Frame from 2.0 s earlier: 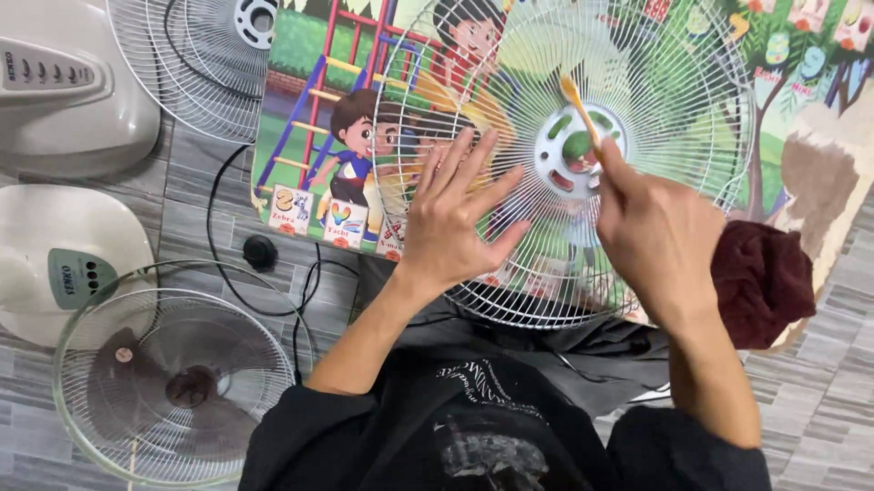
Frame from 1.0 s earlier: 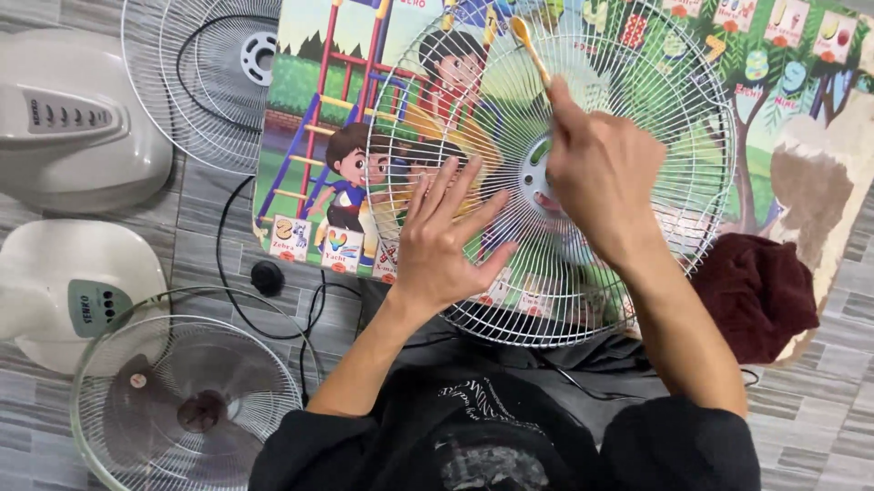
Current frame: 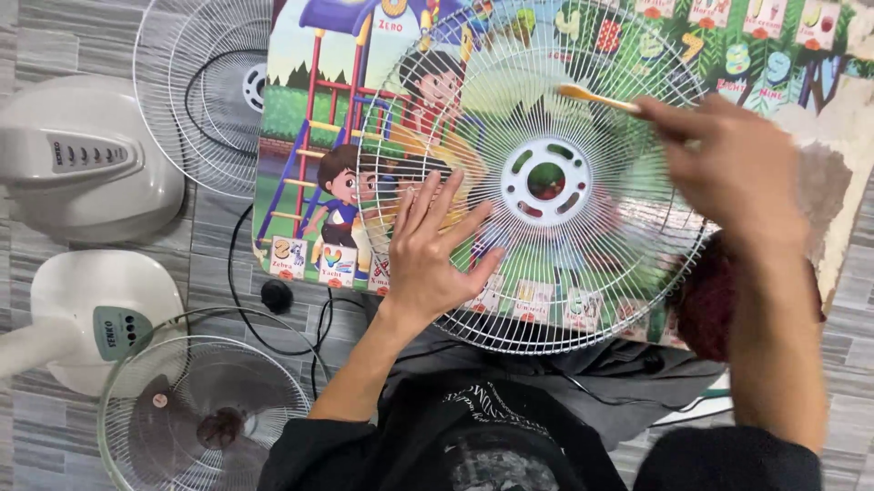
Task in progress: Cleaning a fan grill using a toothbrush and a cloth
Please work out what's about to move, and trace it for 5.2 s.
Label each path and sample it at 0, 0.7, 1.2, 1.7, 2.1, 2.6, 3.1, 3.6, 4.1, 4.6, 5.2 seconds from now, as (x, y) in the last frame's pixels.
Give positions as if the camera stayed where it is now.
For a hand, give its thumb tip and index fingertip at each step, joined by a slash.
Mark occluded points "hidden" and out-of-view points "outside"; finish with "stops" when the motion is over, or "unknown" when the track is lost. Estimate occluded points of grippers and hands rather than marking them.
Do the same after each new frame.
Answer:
yellow and white toothbrush: (610, 102) (634, 67) (578, 57) (591, 57) (607, 71) (669, 107) (684, 124) (707, 162) (690, 164) (676, 103) (582, 85)
left hand: (499, 246)/(492, 207) (572, 228)/(573, 171) (574, 231)/(574, 175) (574, 234)/(570, 179) (573, 235)/(569, 179) (568, 235)/(565, 179) (570, 239)/(566, 183) (569, 242)/(566, 183) (572, 243)/(568, 182) (572, 238)/(569, 177) (576, 229)/(578, 170)
right hand: (659, 110)/(644, 98) (668, 62)/(685, 52) (627, 51)/(635, 50) (631, 62)/(646, 60) (660, 72)/(671, 67) (710, 114)/(719, 115) (715, 136)/(726, 141) (740, 181)/(743, 190) (725, 180)/(725, 183) (706, 125)/(712, 132) (609, 114)/(612, 122)

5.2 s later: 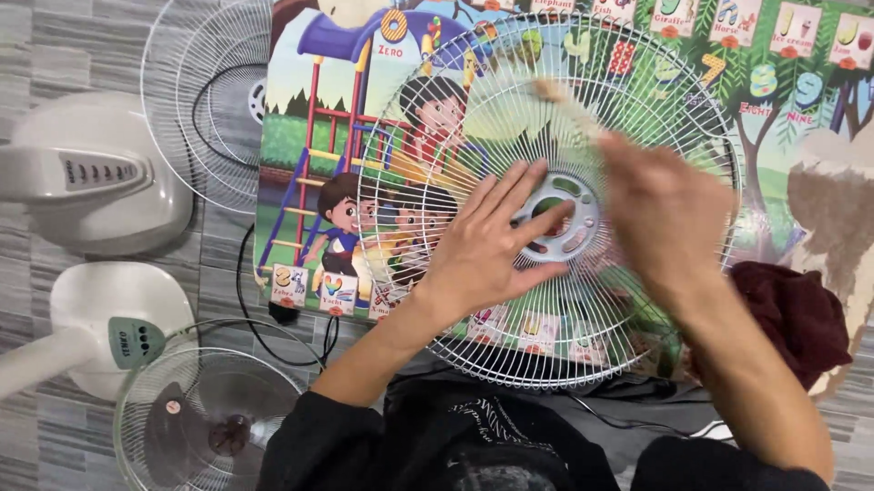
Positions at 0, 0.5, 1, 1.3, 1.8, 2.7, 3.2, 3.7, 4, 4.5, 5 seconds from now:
yellow and white toothbrush: (579, 115) (480, 133) (449, 182) (479, 86) (435, 145) (452, 238) (439, 212) (496, 322) (549, 352) (531, 352) (532, 369)
white wire fan grill: (554, 215) (549, 214) (549, 193) (549, 194) (518, 191) (535, 218) (533, 229) (563, 227) (572, 226) (567, 275) (571, 288)
left hand: (569, 265)/(573, 203) (552, 268)/(526, 266) (434, 284)/(411, 267) (476, 312)/(462, 280) (467, 312)/(456, 282) (475, 335)/(385, 278) (476, 331)/(386, 285) (495, 338)/(402, 280) (490, 333)/(415, 278) (488, 332)/(492, 306) (473, 321)/(489, 299)
right hand: (607, 145)/(611, 153) (516, 144)/(526, 143) (493, 192)/(483, 186) (502, 105)/(520, 107) (464, 154)/(479, 151) (494, 237)/(484, 224) (473, 224)/(487, 219) (558, 342)/(524, 312) (590, 365)/(576, 350) (550, 377)/(552, 367) (542, 388)/(545, 378)

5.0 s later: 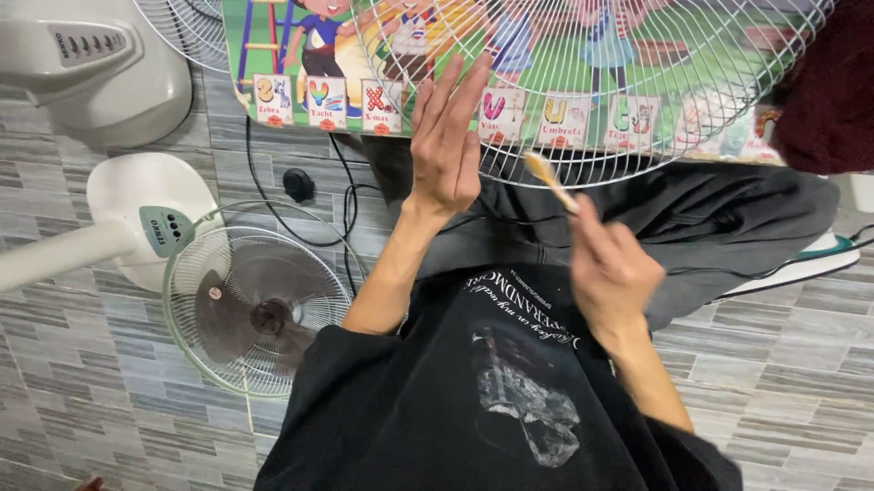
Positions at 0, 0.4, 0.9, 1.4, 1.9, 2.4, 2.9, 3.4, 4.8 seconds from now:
yellow and white toothbrush: (559, 191) (569, 191) (572, 192) (641, 184) (668, 168) (702, 154) (700, 155) (697, 152) (711, 149)
white wire fan grill: (587, 34) (581, 37) (580, 35) (570, 4) outside outside outside outside outside
left hand: (476, 131)/(484, 72) (474, 132)/(483, 72) (514, 137)/(510, 84) (511, 139)/(509, 83) (520, 140)/(515, 76) (572, 154)/(527, 67) (572, 155)/(524, 70) (572, 153)/(523, 68) (593, 143)/(565, 65)
right hand: (574, 214)/(575, 195) (577, 219)/(579, 200) (588, 218)/(587, 208) (645, 206)/(653, 188) (661, 200)/(671, 183) (682, 188)/(698, 167) (684, 182)/(699, 160) (681, 185)/(695, 162) (686, 189)/(704, 165)

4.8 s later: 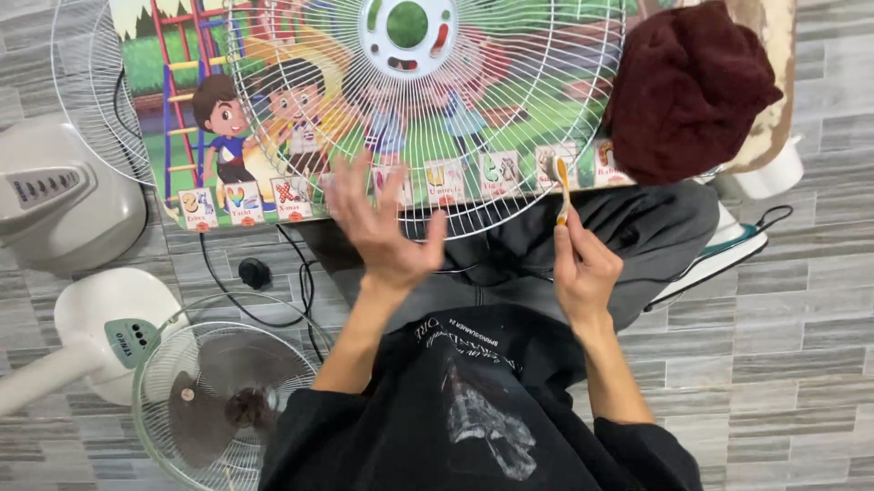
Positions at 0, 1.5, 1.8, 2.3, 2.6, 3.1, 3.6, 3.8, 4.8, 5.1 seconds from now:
yellow and white toothbrush: (565, 194) (566, 76) outside (553, 77) outside (535, 6) outside outside (572, 3) (543, 3)
white wire fan grill: (408, 30) (351, 72) (355, 70) (358, 78) (356, 81) (361, 85) (363, 84) (369, 84) (364, 82) (361, 82)
left hand: (459, 209)/(413, 160) (402, 257)/(439, 207) (403, 255)/(433, 207) (401, 256)/(436, 210) (398, 257)/(437, 211) (398, 256)/(437, 213) (406, 249)/(436, 215) (407, 250)/(436, 216) (405, 248)/(434, 213) (399, 251)/(436, 211)
right hand: (559, 228)/(563, 207) (572, 138)/(569, 98) (550, 3)/outside (575, 129)/(570, 93) (540, 56)/(538, 25) (552, 66)/(543, 29) (592, 42)/(580, 16) (576, 33)/(562, 3) (599, 52)/(595, 28) (564, 67)/(557, 36)

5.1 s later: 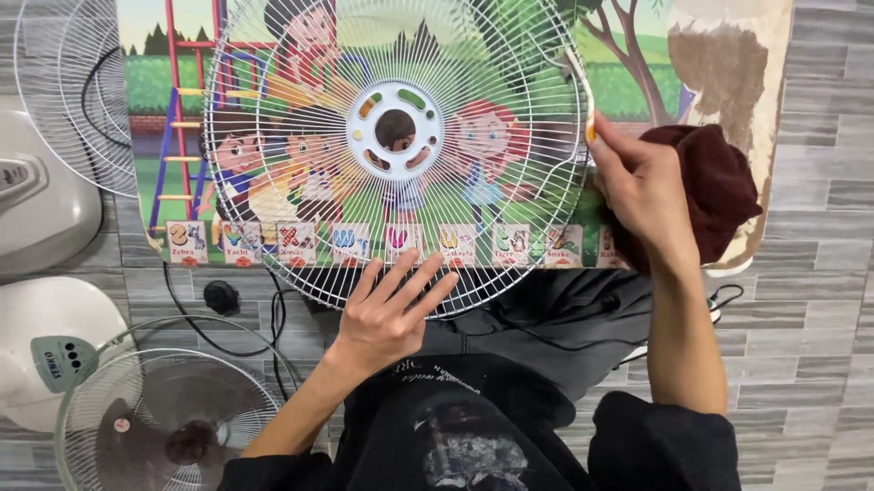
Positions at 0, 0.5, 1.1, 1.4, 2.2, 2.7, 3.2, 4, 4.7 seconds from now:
yellow and white toothbrush: (584, 90) (589, 104) (570, 107) (570, 103) (587, 126) (603, 202) (606, 161) (565, 29) outside
white wire fan grill: (395, 130) (397, 131) (398, 136) (399, 134) (400, 136) (398, 139) (396, 133) (401, 130) (428, 132)
left hand: (408, 300)/(459, 272) (410, 298)/(458, 270) (408, 299)/(459, 272) (408, 299)/(459, 274) (411, 304)/(459, 277) (410, 309)/(463, 279) (414, 308)/(465, 277) (429, 293)/(460, 264) (451, 293)/(471, 265)
right hand: (595, 152)/(592, 122) (591, 167)/(591, 134) (595, 154)/(587, 125) (592, 153)/(584, 125) (592, 172)/(594, 149) (589, 256)/(599, 228) (602, 220)/(605, 189) (587, 77)/(591, 59) (526, 1)/outside

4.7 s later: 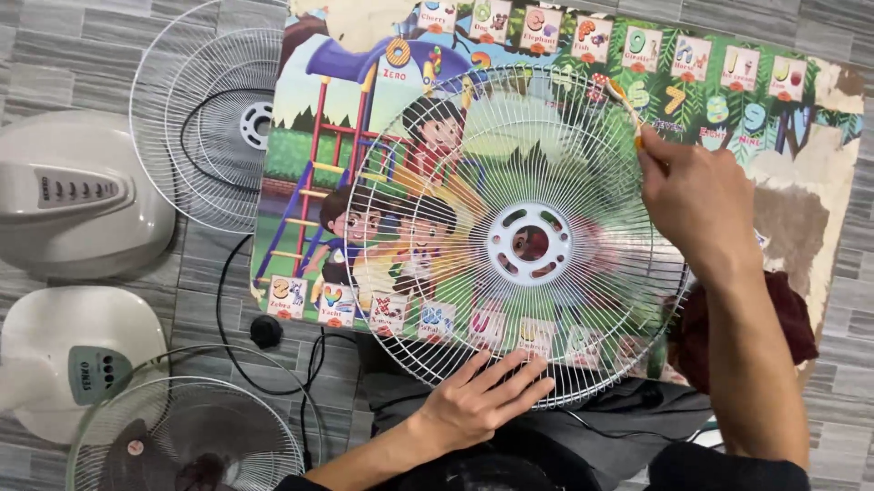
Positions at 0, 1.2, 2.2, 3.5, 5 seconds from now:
yellow and white toothbrush: (630, 112) (625, 96) (635, 102) (614, 77) (452, 89)
left hand: (524, 400)/(551, 382) (514, 405)/(554, 385) (536, 421)/(545, 368) (518, 319)/(512, 238) (521, 313)/(515, 234)
right hand: (649, 160)/(649, 147) (659, 123)/(661, 113) (679, 132)/(674, 117) (646, 91)/(648, 90) (483, 71)/(485, 71)

